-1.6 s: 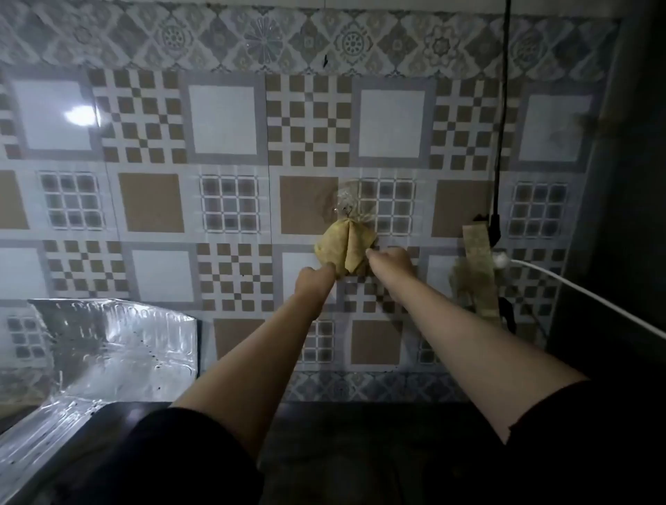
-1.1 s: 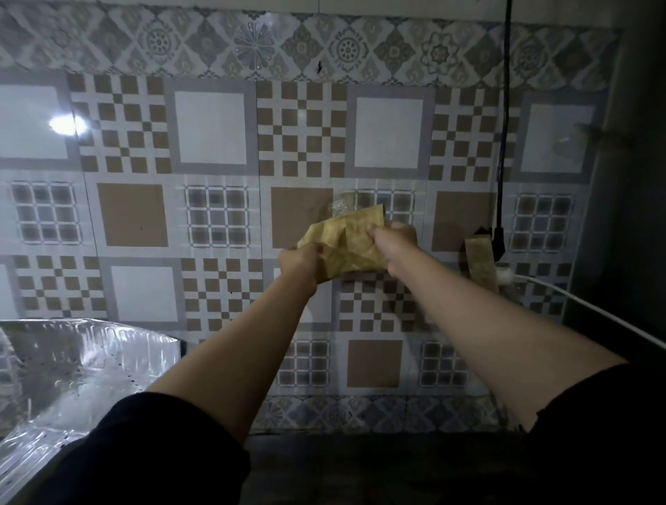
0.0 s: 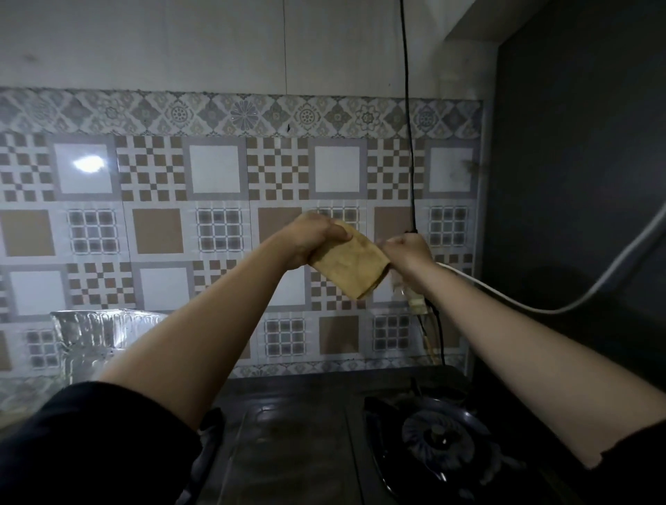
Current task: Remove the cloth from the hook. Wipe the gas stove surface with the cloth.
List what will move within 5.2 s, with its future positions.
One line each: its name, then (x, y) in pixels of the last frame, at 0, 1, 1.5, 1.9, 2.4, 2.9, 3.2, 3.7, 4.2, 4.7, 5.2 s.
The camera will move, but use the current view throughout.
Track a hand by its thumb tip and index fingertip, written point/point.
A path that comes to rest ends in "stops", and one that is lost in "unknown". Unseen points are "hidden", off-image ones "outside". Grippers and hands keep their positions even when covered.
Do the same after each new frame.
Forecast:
yellow cloth: (351, 260) (379, 319) (328, 385) (298, 367) (305, 412) outside outside (301, 416) (311, 466) outside outside
left hand: (350, 237)/(345, 231) (362, 309)/(335, 313) (301, 384)/(291, 404) outside outside outside outside outside outside outside outside
right hand: (375, 240)/(381, 249) (403, 295)/(387, 302) (329, 379)/(313, 368) (311, 371)/(309, 368) (322, 421)/(319, 415) outside outside (309, 416)/(307, 404) (336, 480)/(304, 448) outside outside

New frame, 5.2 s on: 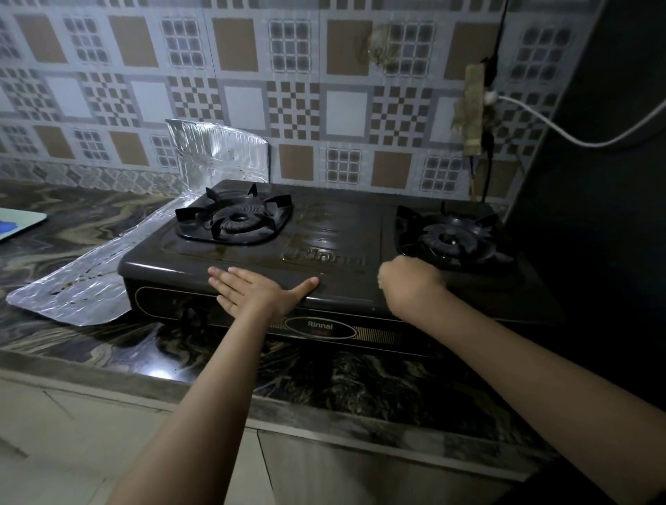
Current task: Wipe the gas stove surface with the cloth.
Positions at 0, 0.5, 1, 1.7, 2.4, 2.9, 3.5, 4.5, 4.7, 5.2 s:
yellow cloth: (381, 279) (379, 274) (395, 283) (507, 285) (428, 269) (515, 282) (522, 262) (482, 203) (483, 207) (510, 236)
left hand: (325, 276)/(227, 271) (323, 279)/(228, 270) (362, 284)/(341, 250) (415, 289)/(391, 267) (413, 289)/(390, 270) (413, 289)/(391, 268) (444, 279)/(385, 248) (451, 278)/(387, 247) (451, 278)/(387, 248) (446, 279)/(388, 249)
right hand: (400, 286)/(390, 275) (394, 284)/(388, 272) (405, 299)/(374, 269) (532, 300)/(522, 275) (453, 285)/(435, 257) (534, 293)/(535, 278) (526, 268)/(539, 259) (499, 206)/(480, 200) (500, 214)/(485, 201) (529, 252)/(514, 222)

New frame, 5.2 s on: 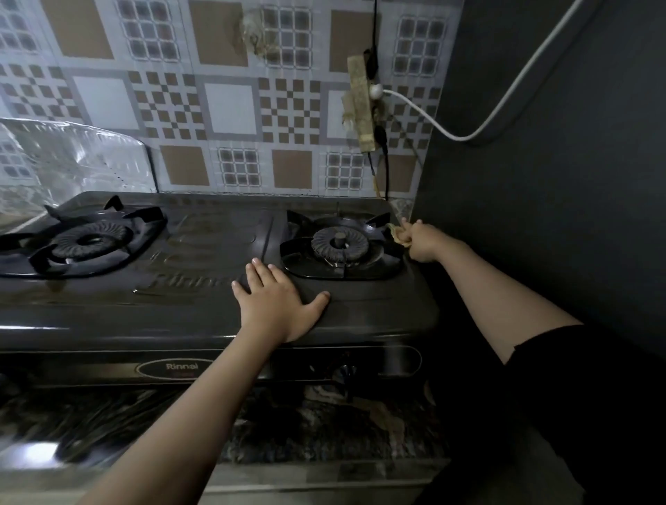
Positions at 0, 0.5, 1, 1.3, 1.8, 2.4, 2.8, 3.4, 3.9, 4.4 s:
yellow cloth: (401, 234) (395, 288) (419, 206) (395, 217) (347, 207) (291, 207) (266, 206) (277, 206) (332, 205) (347, 204)
right hand: (417, 249)/(404, 219) (416, 303)/(396, 266) (409, 186)/(410, 192) (381, 199)/(388, 197) (334, 199)/(341, 202) (283, 200)/(285, 200) (273, 207)/(254, 212) (297, 200)/(277, 213) (350, 193)/(337, 210) (346, 198)/(338, 211)

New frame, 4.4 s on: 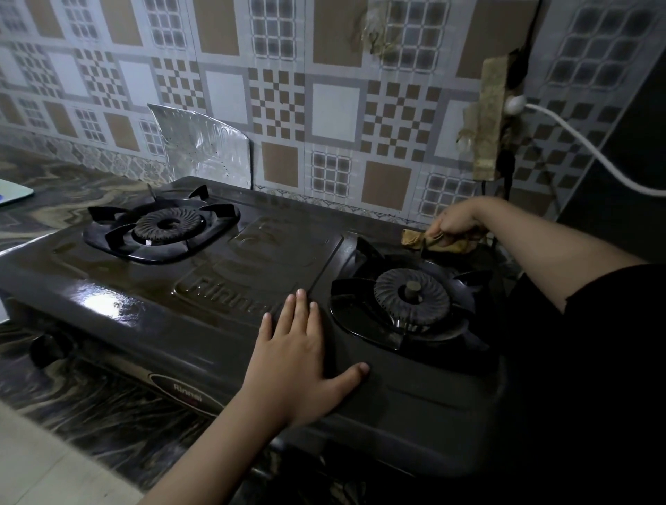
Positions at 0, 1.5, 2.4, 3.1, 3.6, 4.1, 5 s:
yellow cloth: (437, 242) (328, 232) (431, 242) (498, 245) (446, 244) (393, 226) (284, 223)
right hand: (438, 235)/(424, 247) (352, 232)/(317, 238) (436, 238)/(425, 246) (475, 233)/(490, 231) (441, 240)/(444, 241) (382, 221)/(391, 215) (298, 235)/(291, 233)

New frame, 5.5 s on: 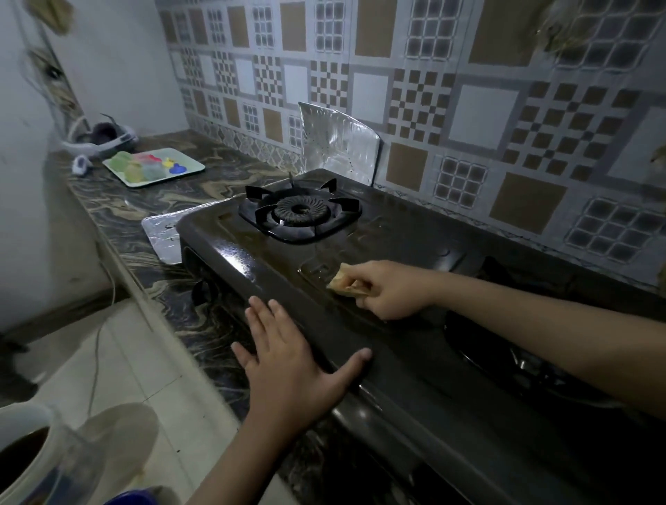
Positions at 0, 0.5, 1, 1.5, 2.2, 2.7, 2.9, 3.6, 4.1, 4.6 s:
yellow cloth: (347, 282) (205, 186) (191, 227) (268, 281) (369, 306) (224, 197) (203, 210) (220, 230) (268, 252) (322, 278)
left hand: (371, 349)/(267, 292) (361, 349)/(265, 284) (362, 351)/(266, 287) (364, 352)/(254, 298) (352, 349)/(275, 266) (277, 254)/(227, 231) (271, 254)/(225, 231) (271, 256)/(211, 235) (270, 258)/(214, 237) (271, 257)/(215, 239)
right hand: (358, 302)/(335, 284) (230, 203)/(210, 192) (225, 226)/(194, 226) (310, 278)/(255, 279) (393, 275)/(352, 312) (241, 195)/(228, 193) (221, 208)/(210, 199) (248, 239)/(240, 234) (306, 249)/(275, 255) (367, 270)/(309, 271)

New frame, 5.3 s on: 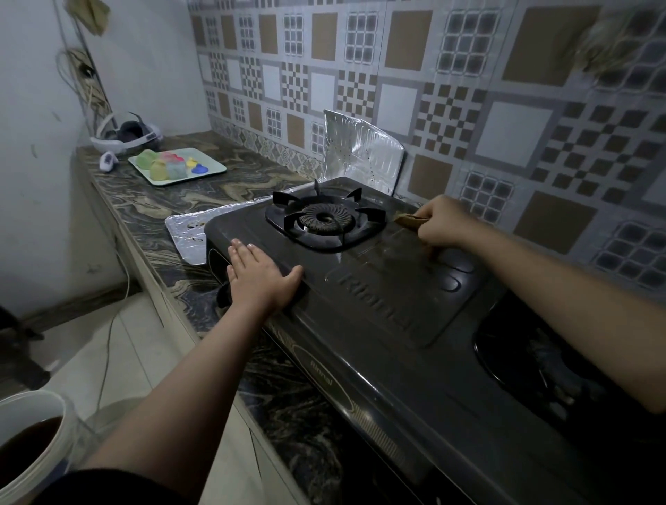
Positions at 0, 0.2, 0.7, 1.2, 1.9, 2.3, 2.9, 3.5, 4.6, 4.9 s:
yellow cloth: (410, 221) (406, 234) (331, 277) (414, 245) (379, 235) (348, 258) (415, 231) (389, 261) (425, 236) (396, 210)
left hand: (299, 264)/(245, 243) (298, 264)/(245, 243) (298, 264)/(246, 243) (298, 264)/(246, 243) (299, 264)/(246, 242) (299, 264)/(247, 243) (298, 263)/(246, 243) (299, 264)/(247, 243) (302, 248)/(250, 221) (298, 241)/(251, 214)
right hand: (428, 236)/(408, 235) (414, 249)/(415, 244) (345, 292)/(316, 274) (426, 259)/(415, 250) (391, 246)/(379, 235) (364, 272)/(339, 250) (436, 244)/(407, 237) (416, 279)/(385, 262) (438, 248)/(427, 241) (409, 221)/(389, 208)

